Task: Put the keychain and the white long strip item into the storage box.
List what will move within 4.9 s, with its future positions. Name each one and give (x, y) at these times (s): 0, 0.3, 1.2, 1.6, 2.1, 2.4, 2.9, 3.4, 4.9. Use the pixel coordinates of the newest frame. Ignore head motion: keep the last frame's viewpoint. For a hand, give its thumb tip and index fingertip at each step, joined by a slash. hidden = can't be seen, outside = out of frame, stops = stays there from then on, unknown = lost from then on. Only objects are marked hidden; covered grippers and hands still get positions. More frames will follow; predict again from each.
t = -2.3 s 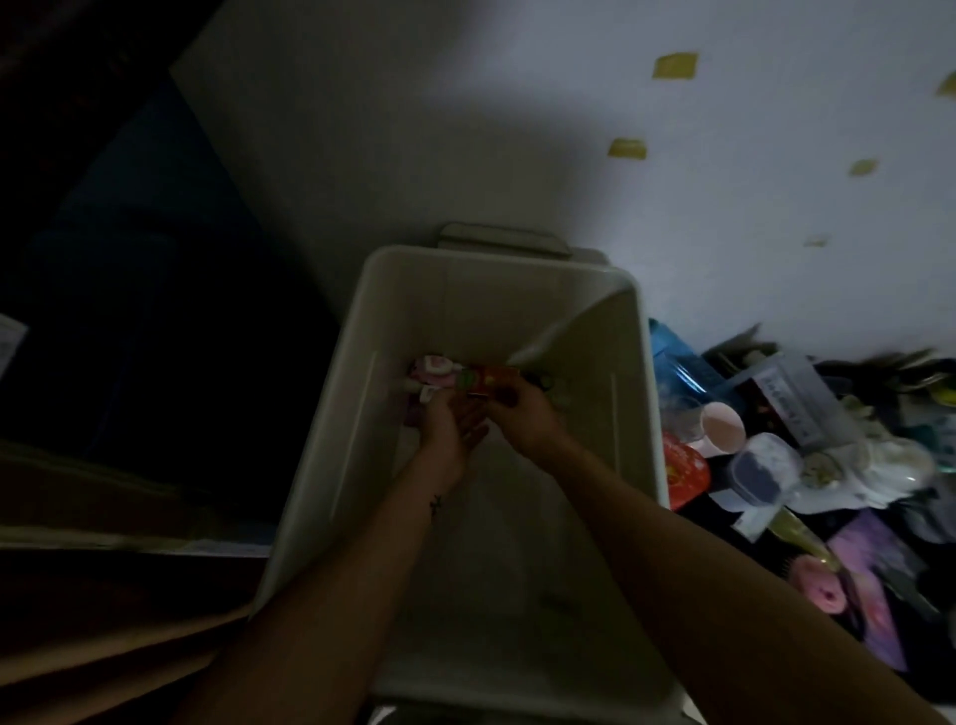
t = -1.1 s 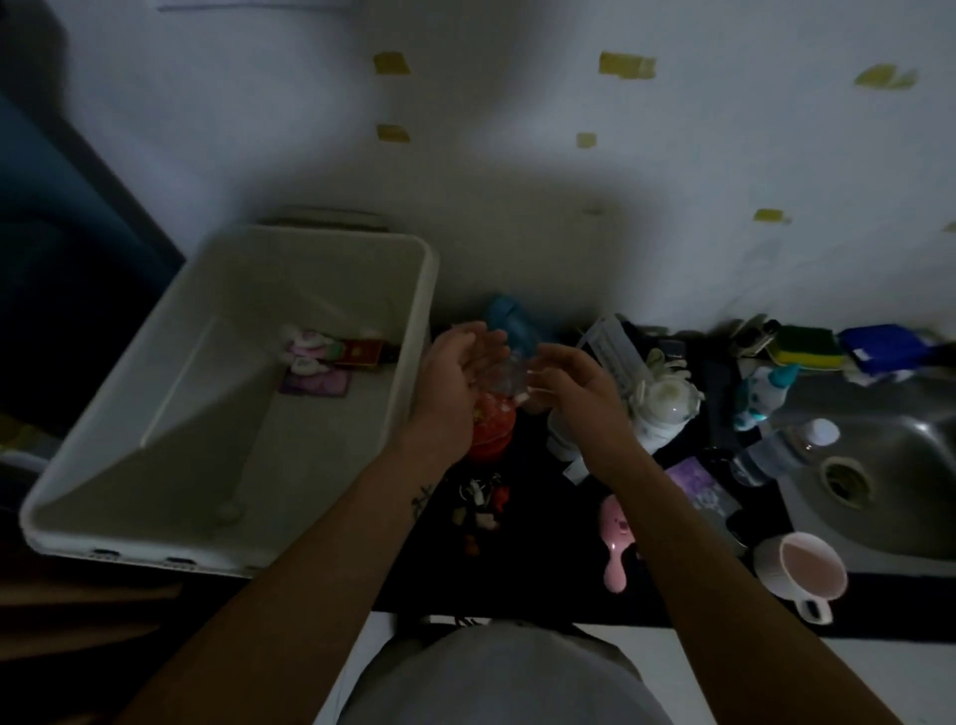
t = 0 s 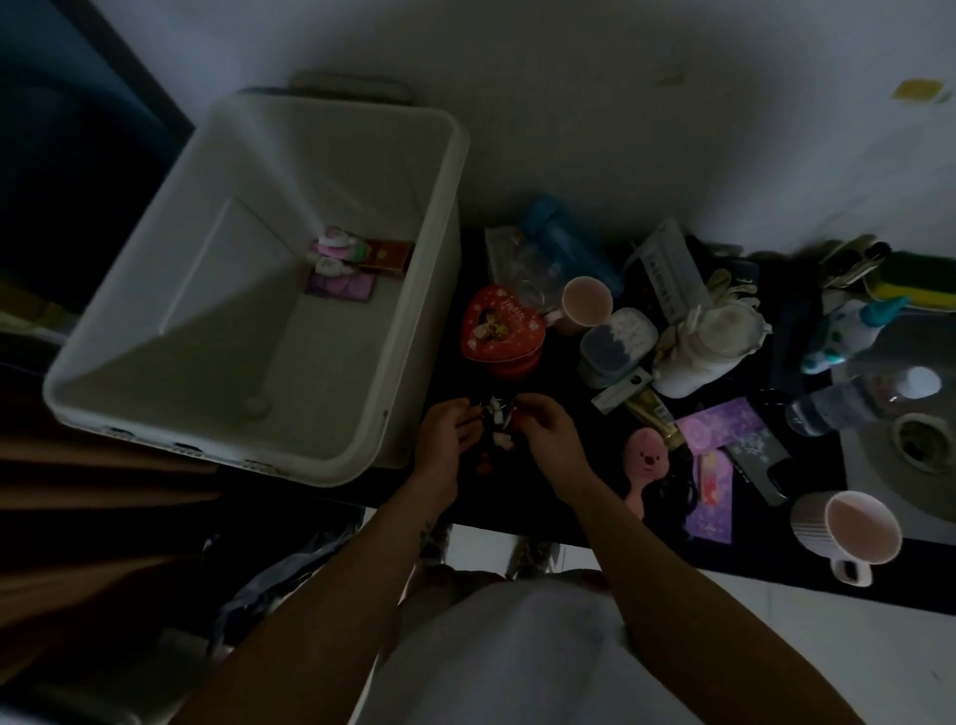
keychain bunch with charms: (497, 426) (497, 426) (502, 431) (502, 426) (494, 411) (491, 400) (480, 399) (474, 394) (531, 421)
left hand: (461, 408)/(472, 402) (456, 413)/(466, 404) (474, 430)/(482, 423) (476, 441)/(483, 412) (494, 421)/(490, 383) (474, 405)/(467, 389) (465, 396)/(468, 380) (479, 386)/(474, 353) (523, 395)/(528, 392)
right hand: (520, 423)/(513, 406) (502, 442)/(504, 413) (524, 444)/(530, 407) (516, 431)/(526, 427) (506, 413)/(494, 410) (522, 389)/(502, 388) (509, 448)/(502, 416) (510, 428)/(524, 419) (600, 405)/(590, 408)

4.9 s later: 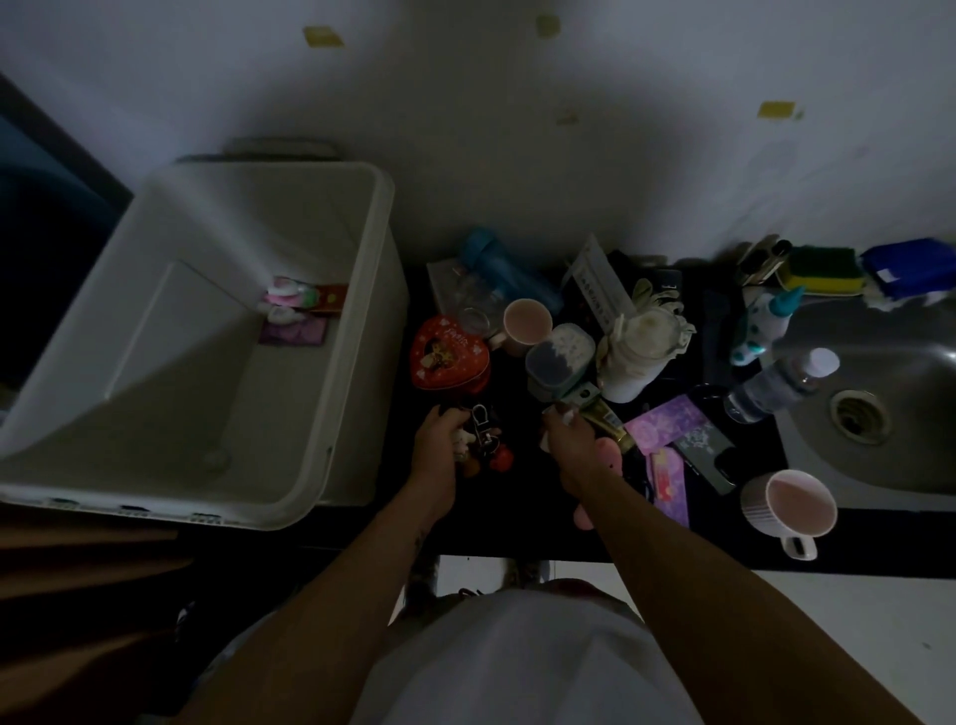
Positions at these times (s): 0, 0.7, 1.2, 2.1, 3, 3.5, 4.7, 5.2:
keychain bunch with charms: (481, 441) (486, 424) (470, 343) (212, 277) (231, 298) (246, 302) (301, 279) (305, 289)
long flat white box: (572, 407) (562, 406) (561, 328) (269, 251) (325, 320) (338, 330) (353, 324) (352, 324)
small white object: (569, 416) (580, 429) (592, 355) (326, 268) (354, 328) (360, 327) (382, 321) (379, 307)
left hand: (469, 416)/(474, 413) (471, 399)/(481, 392) (459, 315)/(468, 304) (169, 246)/(213, 250) (210, 274)/(229, 276) (233, 281)/(246, 279) (288, 270)/(299, 266) (311, 302)/(323, 294)
right hand: (549, 417)/(541, 422) (556, 430)/(560, 427) (565, 357)/(571, 351) (267, 274)/(260, 274) (315, 327)/(343, 318) (333, 329)/(352, 321) (351, 313)/(377, 310) (350, 297)/(373, 292)

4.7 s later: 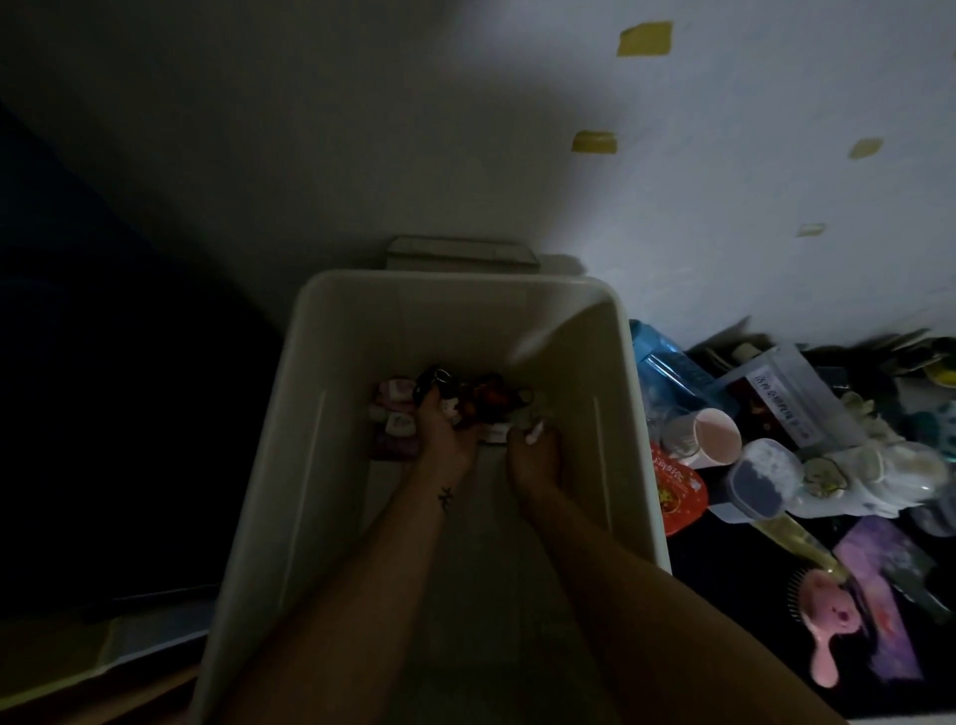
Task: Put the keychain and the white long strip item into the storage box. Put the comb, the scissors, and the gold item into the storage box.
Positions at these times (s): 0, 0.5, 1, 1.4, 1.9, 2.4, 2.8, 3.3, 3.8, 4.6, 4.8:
keychain bunch with charms: (466, 398) (458, 404) (457, 405) (459, 422) stops
small white object: (535, 432) (527, 413) (526, 407) (527, 409) (527, 409) (527, 409) (527, 409) (527, 409) hidden hidden hidden
left hand: (445, 385)/(462, 381) (465, 419)/(476, 408) (468, 428)/(467, 429) (467, 442)/(469, 440) (483, 457)/(480, 450) (490, 450)/(507, 442) (634, 441)/(659, 458) (875, 509)/(876, 494) outside (922, 617)/(908, 603) (924, 612)/(898, 599)
right hand: (517, 432)/(535, 422) (513, 413)/(526, 400) (509, 422)/(532, 403) (510, 439)/(529, 413) (512, 446)/(527, 420) (542, 455)/(555, 408) (717, 468)/(725, 426) (941, 562)/outside outside (922, 646)/(907, 635) (909, 622)/(898, 633)

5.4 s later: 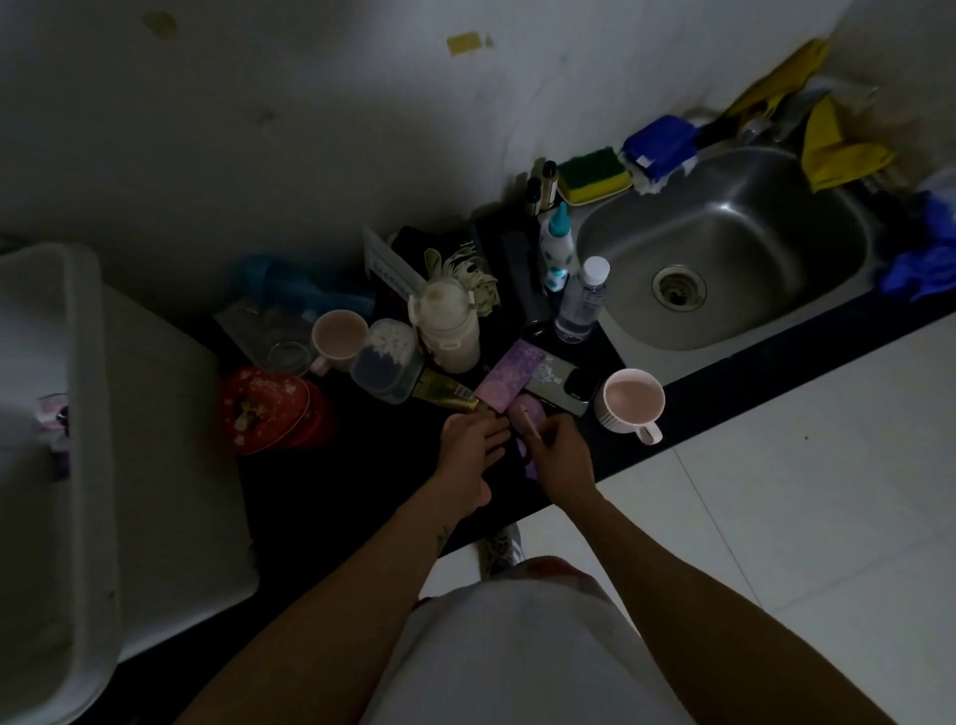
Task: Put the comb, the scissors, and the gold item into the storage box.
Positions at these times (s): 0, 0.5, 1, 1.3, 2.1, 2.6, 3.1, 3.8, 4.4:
small pink comb: (529, 425) (491, 427) (478, 436) (488, 441) (505, 455) (493, 450) (489, 450) (477, 443) (461, 439)
pink-purple flat packet: (529, 437) (529, 437) (527, 421) (525, 421) (542, 449) (527, 430) (522, 424) (545, 405) (523, 375)
left hand: (498, 419)/(502, 414) (487, 412)/(493, 423) (475, 418)/(477, 414) (490, 426)/(490, 421) (510, 440)/(517, 437) (493, 434)/(503, 429) (489, 431)/(500, 428) (477, 422)/(478, 419) (462, 413)/(465, 412)
right hand: (524, 428)/(540, 439) (519, 424)/(512, 429) (516, 447)/(554, 425) (522, 458)/(535, 435) (546, 490)/(568, 456) (509, 471)/(553, 439) (511, 450)/(550, 448) (541, 434)/(545, 429) (504, 396)/(516, 406)

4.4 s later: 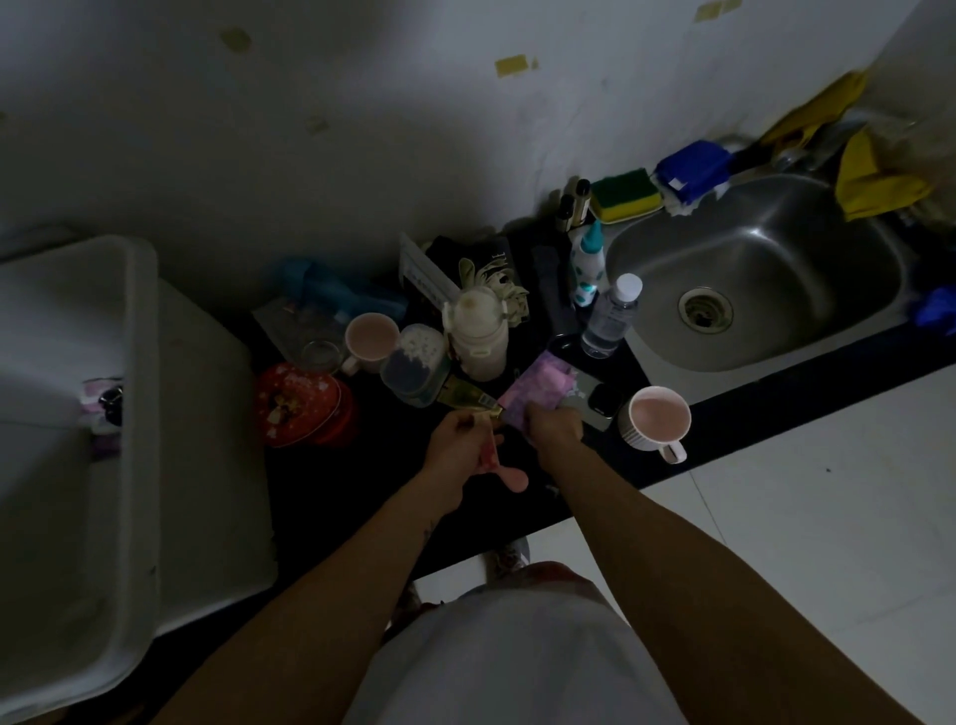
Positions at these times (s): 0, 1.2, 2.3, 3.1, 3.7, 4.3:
small pink comb: (485, 445) (436, 433) (420, 437) (436, 435) (431, 437) (428, 432)
pink-purple flat packet: (548, 387) (461, 424) (446, 429) (463, 429) stops
pink-purple flat packet: (530, 389) (466, 427) (449, 430) (466, 429) stops
gold tube: (469, 396) hidden (498, 400) (540, 413) (536, 417) (533, 422)
left hand: (488, 419)/(491, 419) (453, 434)/(444, 424) (434, 431)/(426, 424) (452, 431)/(444, 422) (445, 435)/(439, 423) (444, 436)/(440, 423)
right hand: (528, 406)/(539, 418) (468, 429)/(467, 421) (490, 410)/(504, 394) (517, 425)/(530, 429) (509, 434)/(520, 442) (508, 439)/(517, 435)

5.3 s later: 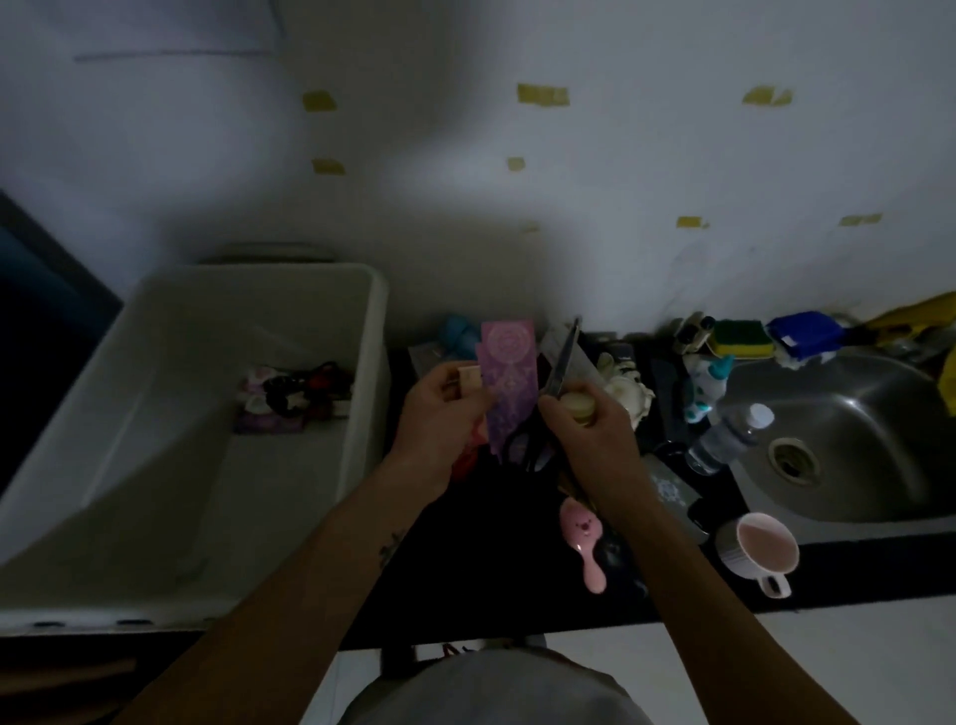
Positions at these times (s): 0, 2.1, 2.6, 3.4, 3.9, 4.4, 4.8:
small pink comb: (472, 392) hidden hidden (259, 450) (252, 363) (271, 363) (269, 364)
pink-purple flat packet: (506, 387) hidden hidden (208, 401) stops
pink-purple flat packet: (511, 387) hidden hidden (205, 399) stops
gold tube: (577, 408) (302, 404) (307, 415) (314, 432) (309, 429) (311, 426) (290, 474)
black-handled scissors: (548, 401) (285, 417) (290, 429) (297, 447) (292, 441) (292, 435) (280, 426)
right hand: (541, 400)/(549, 403) (281, 414)/(281, 424) unknown

